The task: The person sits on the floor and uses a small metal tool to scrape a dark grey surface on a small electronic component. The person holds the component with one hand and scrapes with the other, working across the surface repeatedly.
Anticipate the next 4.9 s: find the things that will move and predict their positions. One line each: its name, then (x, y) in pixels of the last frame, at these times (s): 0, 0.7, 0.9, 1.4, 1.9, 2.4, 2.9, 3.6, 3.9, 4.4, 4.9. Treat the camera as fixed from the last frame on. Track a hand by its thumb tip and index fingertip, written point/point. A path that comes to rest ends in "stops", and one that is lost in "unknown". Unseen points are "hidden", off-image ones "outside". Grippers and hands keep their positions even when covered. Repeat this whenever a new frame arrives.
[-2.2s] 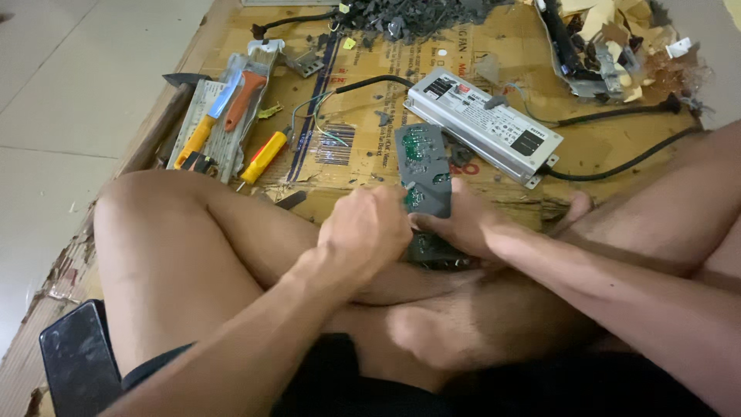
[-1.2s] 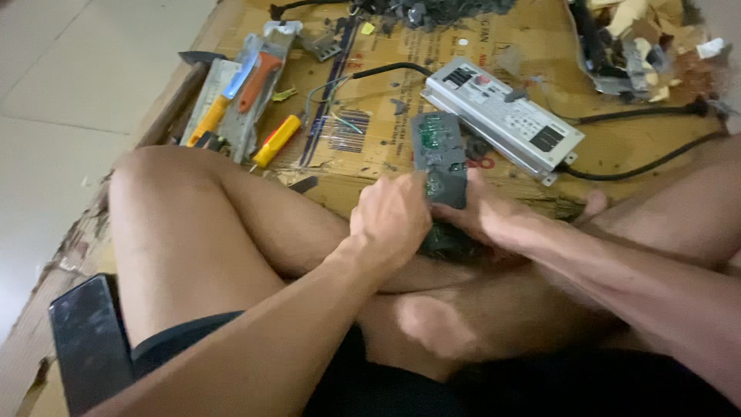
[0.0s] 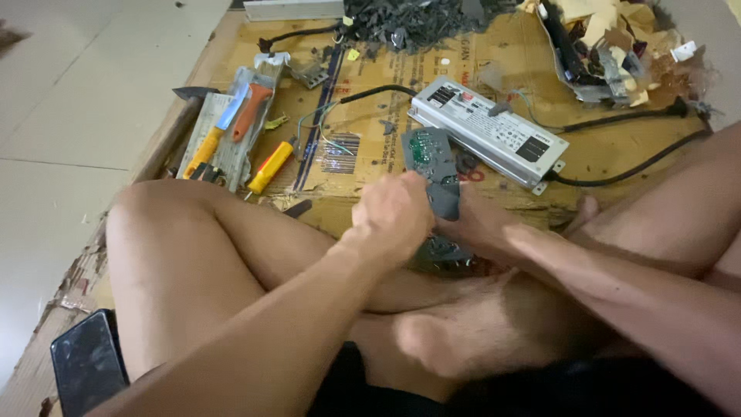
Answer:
small metal scraping tool: hidden (316, 158) (369, 179) (387, 189) (385, 188) (390, 191) (391, 194) (391, 189) (389, 189) (424, 195) (426, 192)
left hand: (415, 181)/(408, 200) (361, 180)/(366, 172) (369, 193)/(367, 180) (383, 200)/(388, 189) (382, 197)/(386, 189) (386, 200)/(390, 194) (386, 205)/(389, 199) (388, 199)/(389, 194) (387, 203)/(389, 199) (417, 207)/(425, 202) (420, 194)/(406, 203)
right hand: (394, 213)/(432, 191) (420, 204)/(463, 182) (435, 197)/(460, 164) (423, 163)/(462, 158) (424, 165)/(461, 158) (461, 161)/(470, 164) (437, 161)/(465, 160) (437, 156)/(450, 167) (441, 158)/(447, 173) (424, 210)/(453, 199) (420, 220)/(437, 210)

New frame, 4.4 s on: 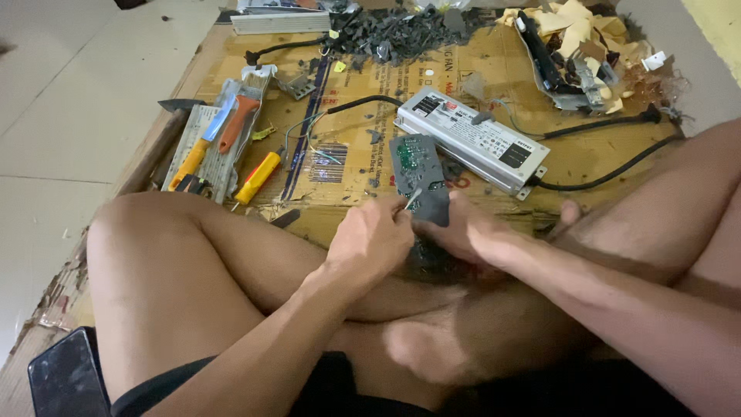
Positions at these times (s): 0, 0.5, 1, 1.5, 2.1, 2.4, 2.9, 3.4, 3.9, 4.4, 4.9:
circuit board coated in dark grey compound: (425, 205) (423, 205) (424, 201) (423, 199) (422, 192) (426, 197) (428, 196) (422, 195) (436, 206) (433, 206) (426, 223)
small metal scraping tool: (410, 203) (413, 200) (415, 198) (418, 189) (399, 184) (384, 188) (390, 189) (386, 188) (386, 198) (398, 202) (389, 219)
left hand: (404, 214)/(412, 209) (407, 202)/(393, 211) (414, 204)/(421, 199) (413, 200)/(419, 195) (398, 191)/(399, 196) (381, 200)/(385, 197) (388, 205)/(392, 202) (388, 204)/(389, 198) (389, 213)/(385, 206) (394, 217)/(396, 208) (375, 230)/(387, 226)
right hand: (411, 217)/(439, 206) (407, 228)/(423, 217) (405, 232)/(433, 213) (409, 228)/(437, 212) (417, 192)/(446, 182) (424, 157)/(439, 163) (430, 174)/(447, 182) (448, 157)/(443, 186) (454, 225)/(425, 183) (445, 214)/(414, 181) (419, 245)/(427, 197)

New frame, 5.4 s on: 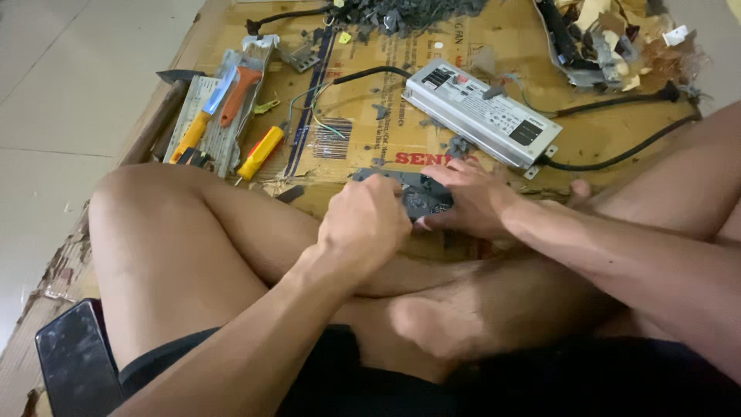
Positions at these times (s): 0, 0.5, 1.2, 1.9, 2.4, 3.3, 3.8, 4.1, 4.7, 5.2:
small metal scraping tool: (404, 191) (404, 183) (405, 179) (402, 183) (394, 188) (404, 183) (407, 182) (405, 178) (399, 180) (404, 174)
left hand: (390, 204)/(401, 201) (394, 190)/(404, 188) (400, 191)/(405, 187) (396, 194)/(400, 186) (389, 204)/(392, 197) (395, 192)/(402, 196) (392, 197)/(404, 202) (389, 193)/(399, 202) (388, 192)/(396, 206) (390, 188)/(403, 189)
right hand: (415, 227)/(418, 172) (411, 217)/(423, 166) (450, 183)/(427, 167) (419, 168)/(421, 175) (413, 172)/(424, 185) (408, 226)/(442, 195) (413, 231)/(439, 191) (415, 233)/(440, 188) (415, 233)/(439, 192) (421, 236)/(439, 196)

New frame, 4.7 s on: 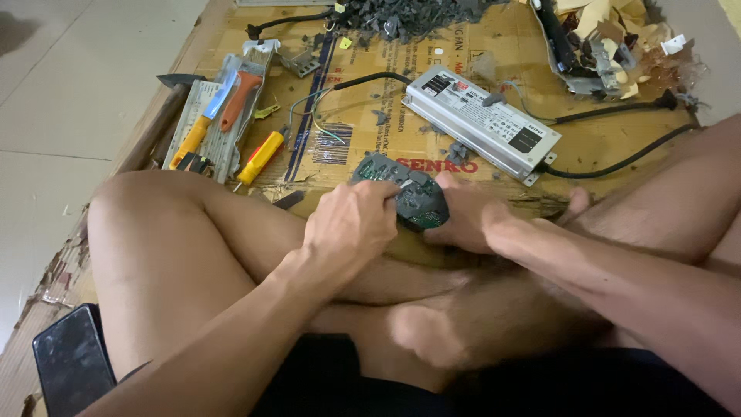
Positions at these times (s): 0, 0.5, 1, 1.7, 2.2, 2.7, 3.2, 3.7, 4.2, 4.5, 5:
circuit board coated in dark grey compound: (431, 205) (433, 204) (426, 225) (421, 224) (422, 225) (421, 220) (421, 221) (418, 211) (427, 220) (422, 221) (419, 219)
small metal scraping tool: (399, 189) (404, 182) (385, 206) (390, 211) (395, 210) (396, 206) (390, 201) (381, 197) (372, 193) (358, 184) (365, 182)
left hand: (388, 200)/(396, 215) (390, 196)/(403, 197) (380, 213)/(391, 207) (369, 228)/(376, 227) (372, 232)/(386, 232) (384, 219)/(396, 213) (380, 199)/(381, 199) (376, 193)/(379, 202) (372, 207)/(374, 203) (350, 187)/(358, 196) (356, 191)/(361, 198)
right hand: (414, 241)/(438, 200) (420, 244)/(438, 204) (423, 260)/(421, 208) (419, 262)/(421, 210) (423, 255)/(421, 210) (413, 259)/(421, 207) (415, 254)/(425, 207) (405, 249)/(423, 198) (391, 201)/(407, 187) (404, 192)/(409, 198) (394, 180)/(404, 182)

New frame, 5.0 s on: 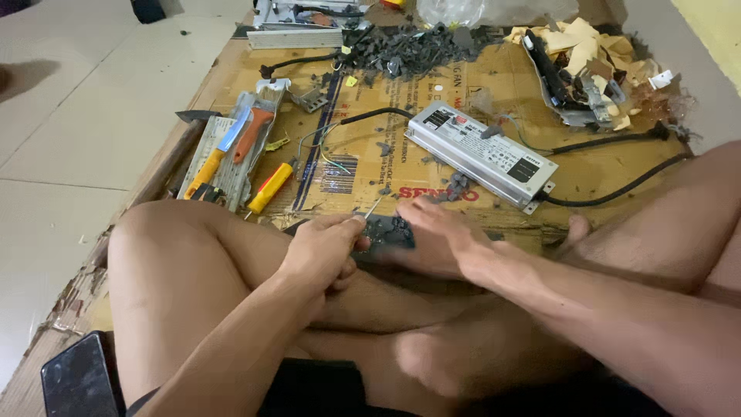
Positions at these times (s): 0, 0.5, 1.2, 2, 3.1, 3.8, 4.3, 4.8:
circuit board coated in dark grey compound: (421, 248) (442, 231) (440, 226) (446, 235) stops
small metal scraping tool: (369, 212) (382, 222) (398, 233) (400, 234) (407, 228) (401, 224) (406, 225) (401, 225)
left hand: (360, 221)/(366, 227) (379, 236)/(384, 233) (390, 246)/(391, 253) (384, 238)/(397, 245) (395, 236)/(408, 238) (389, 225)/(398, 234) stops
right hand: (397, 210)/(407, 211) (439, 225)/(421, 210) (416, 239)/(423, 206) (418, 264)/(424, 214) stops

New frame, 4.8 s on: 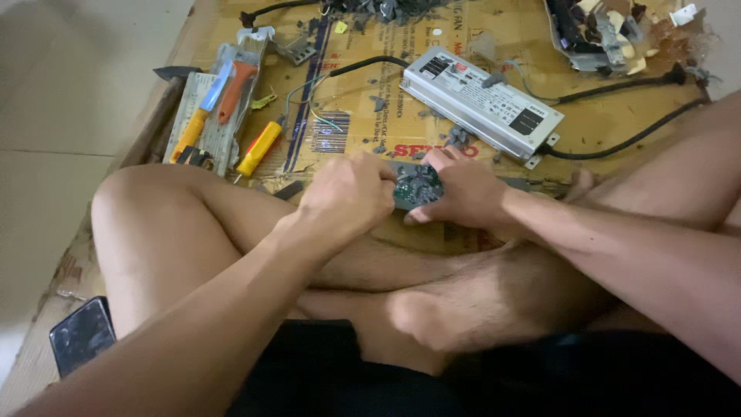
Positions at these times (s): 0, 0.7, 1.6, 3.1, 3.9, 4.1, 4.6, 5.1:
small metal scraping tool: (396, 183) (401, 181) (389, 183) (382, 178) (374, 172) (364, 166) stops
left hand: (388, 183)/(397, 190) (391, 184)/(402, 179) (377, 189)/(386, 185) (371, 195)/(376, 190) (371, 177)/(381, 167) (352, 178)/(363, 171) (362, 180)/(365, 174) (365, 183)/(374, 183)
right hand: (412, 220)/(424, 168) (406, 213)/(424, 163) (404, 223)/(427, 169) (390, 210)/(411, 163) (388, 202)/(409, 169) (372, 187)/(386, 169) (387, 163)/(389, 162) (406, 160)/(414, 160)

